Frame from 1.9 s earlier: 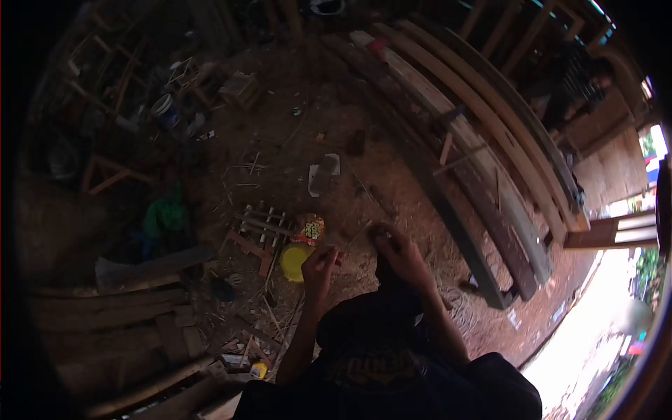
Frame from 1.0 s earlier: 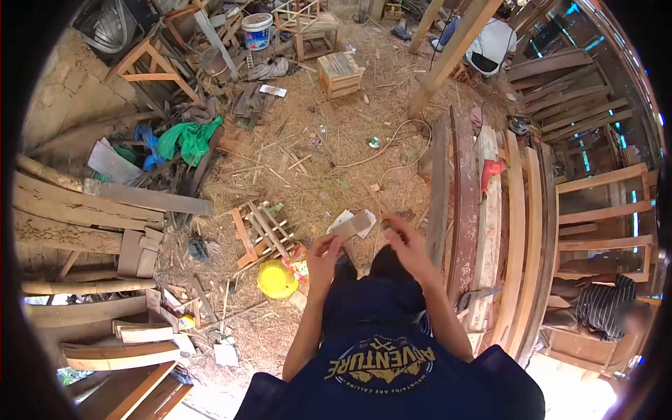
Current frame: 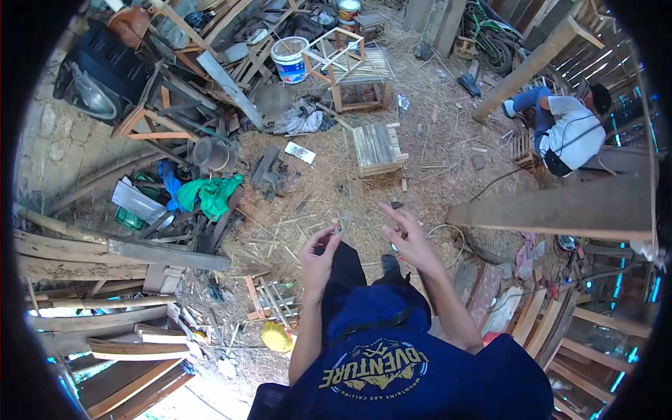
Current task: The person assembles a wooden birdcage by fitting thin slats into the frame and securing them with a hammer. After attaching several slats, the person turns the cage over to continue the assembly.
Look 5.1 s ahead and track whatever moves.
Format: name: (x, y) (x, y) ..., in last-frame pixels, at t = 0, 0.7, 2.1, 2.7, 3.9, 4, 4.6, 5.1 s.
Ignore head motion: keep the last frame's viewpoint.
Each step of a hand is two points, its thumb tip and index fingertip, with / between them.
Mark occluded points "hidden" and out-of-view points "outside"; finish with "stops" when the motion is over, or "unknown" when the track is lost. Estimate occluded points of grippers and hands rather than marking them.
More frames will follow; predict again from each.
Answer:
wooden-handled hammer: (399, 215) (319, 63) (355, 33) (343, 25) (343, 30) (344, 32) (346, 38) (344, 41)
left hand: (336, 236)/(334, 228) (306, 84)/(299, 75) (333, 61)/(314, 60) (327, 56)/(306, 60) (326, 60)/(306, 62) (325, 60)/(305, 63) (324, 67)/(312, 62) (333, 60)/(330, 55)
right hand: (384, 229)/(381, 207) (303, 75)/(310, 72) (350, 40)/(350, 39) (340, 33)/(340, 32) (337, 39)/(339, 38) (340, 41)/(341, 39) (343, 47)/(343, 45) (339, 48)/(339, 45)

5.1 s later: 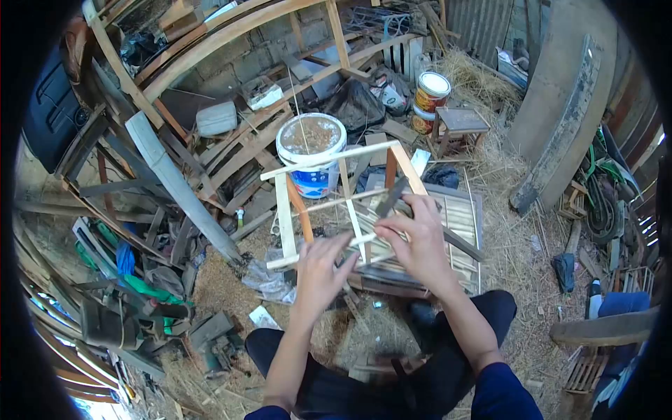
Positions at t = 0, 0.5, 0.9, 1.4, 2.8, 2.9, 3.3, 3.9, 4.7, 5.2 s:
wooden birdcage frame: (344, 205) (346, 217) (339, 218) (345, 214) (349, 211) (349, 212) (349, 211) (350, 212) (350, 212) (340, 217)
wooden-handled hammer: (404, 207) (384, 227) (384, 221) (384, 226) (383, 223) (382, 223) (382, 223) (383, 223) (382, 224) (382, 230)
left hand: (353, 253)/(349, 234) (362, 260)/(358, 247) (367, 258)/(359, 244) (366, 259)/(357, 238) (356, 254)/(355, 242) (357, 254)/(355, 243) (361, 255)/(356, 243) (363, 253)/(360, 247) stops
right hand: (380, 228)/(382, 218) (372, 254)/(369, 245) (370, 245)/(367, 239) (370, 253)/(369, 243) (371, 250)/(367, 242) (370, 250)/(366, 242) (371, 251)/(366, 241) (371, 251)/(368, 241) (374, 250)/(371, 240) (399, 246)/(376, 204)

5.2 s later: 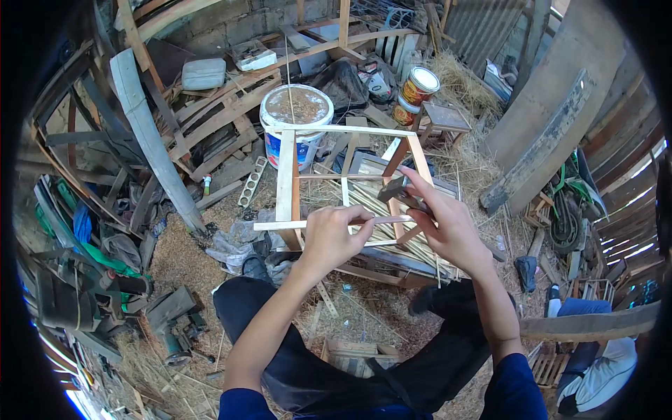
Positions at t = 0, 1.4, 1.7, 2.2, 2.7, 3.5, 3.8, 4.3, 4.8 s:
wooden-handled hammer: (404, 196) (404, 212) (405, 209) (407, 213) (398, 213) (390, 215) (389, 216) (408, 213) (403, 210)
right hand: (415, 216)/(405, 169) (405, 224)/(410, 189) (406, 222)/(412, 185) (407, 224)/(414, 190) (406, 228)/(401, 198) (404, 235)/(394, 205) (404, 236)/(394, 206) (408, 233)/(406, 204) (410, 230)/(410, 200)

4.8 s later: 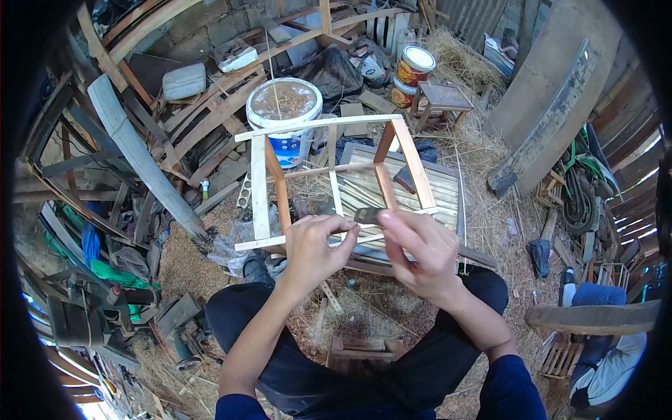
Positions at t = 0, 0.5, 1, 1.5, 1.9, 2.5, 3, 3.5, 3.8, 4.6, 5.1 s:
wooden-handled hammer: (375, 217) (365, 221) (384, 214) (401, 211) (370, 219) (373, 216) (396, 205) (395, 210) (399, 210) (393, 207) (385, 230)
left hand: (354, 230)/(348, 229) (355, 231)/(346, 231) (356, 230)/(348, 230) (359, 231)/(350, 231) (356, 230)/(349, 232) (356, 231)/(350, 231) (361, 229)/(355, 230) (363, 229)/(355, 229) (363, 231)/(355, 229) (358, 231)/(349, 221) (366, 243)/(364, 236)
right hand: (388, 237)/(378, 207) (387, 242)/(368, 213) (391, 236)/(389, 202) (403, 229)/(411, 197) (391, 239)/(372, 205) (394, 236)/(375, 196) (400, 224)/(407, 187) (401, 226)/(405, 194) (397, 231)/(398, 193) (397, 223)/(397, 182) (393, 245)/(386, 206)

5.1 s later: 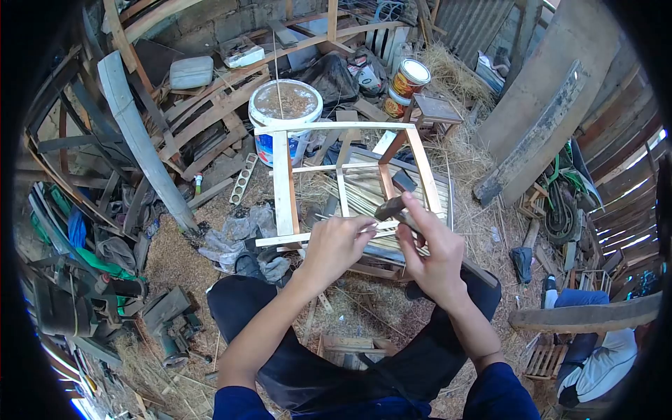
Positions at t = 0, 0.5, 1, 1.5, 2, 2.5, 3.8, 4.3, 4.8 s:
wooden-handled hammer: (399, 214) (406, 211) (387, 218) (417, 200) (403, 218) (426, 209) (412, 212) (400, 218) (430, 218)
left hand: (374, 232)/(372, 226) (372, 233)/(372, 224) (376, 231)/(372, 225) (375, 232)/(373, 228) (379, 230)/(375, 229) (380, 228)/(381, 223) stops
right hand: (404, 230)/(403, 192) (411, 230)/(412, 191) (405, 236)/(390, 198) (415, 222)/(414, 184) (408, 235)/(407, 195) (418, 228)/(429, 192) (420, 231)/(425, 198) (411, 240)/(408, 209) (421, 236)/(433, 207)

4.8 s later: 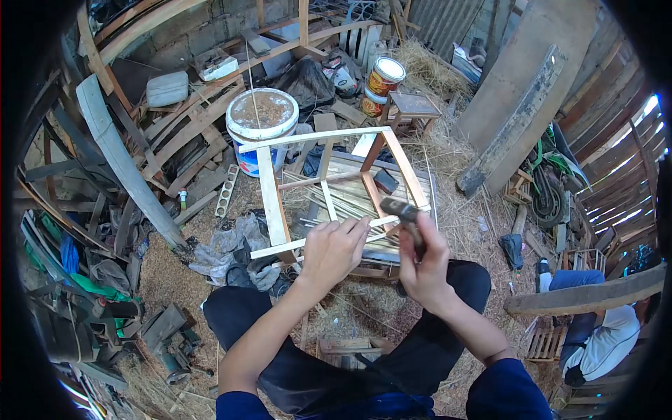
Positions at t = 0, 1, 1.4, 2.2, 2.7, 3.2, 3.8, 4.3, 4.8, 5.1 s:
wooden-handled hammer: (406, 218) (393, 220) (421, 218) (415, 213) (394, 222) (393, 222) (405, 218) (402, 222) (386, 222) (386, 222)
right hand: (399, 237)/(407, 208) (397, 237)/(404, 204) (412, 235)/(438, 211) (405, 230)/(424, 196) (397, 231)/(412, 200) (396, 232)/(410, 201) (407, 229)/(426, 203) (401, 237)/(421, 205) (393, 240)/(396, 199) (393, 237)/(396, 201)

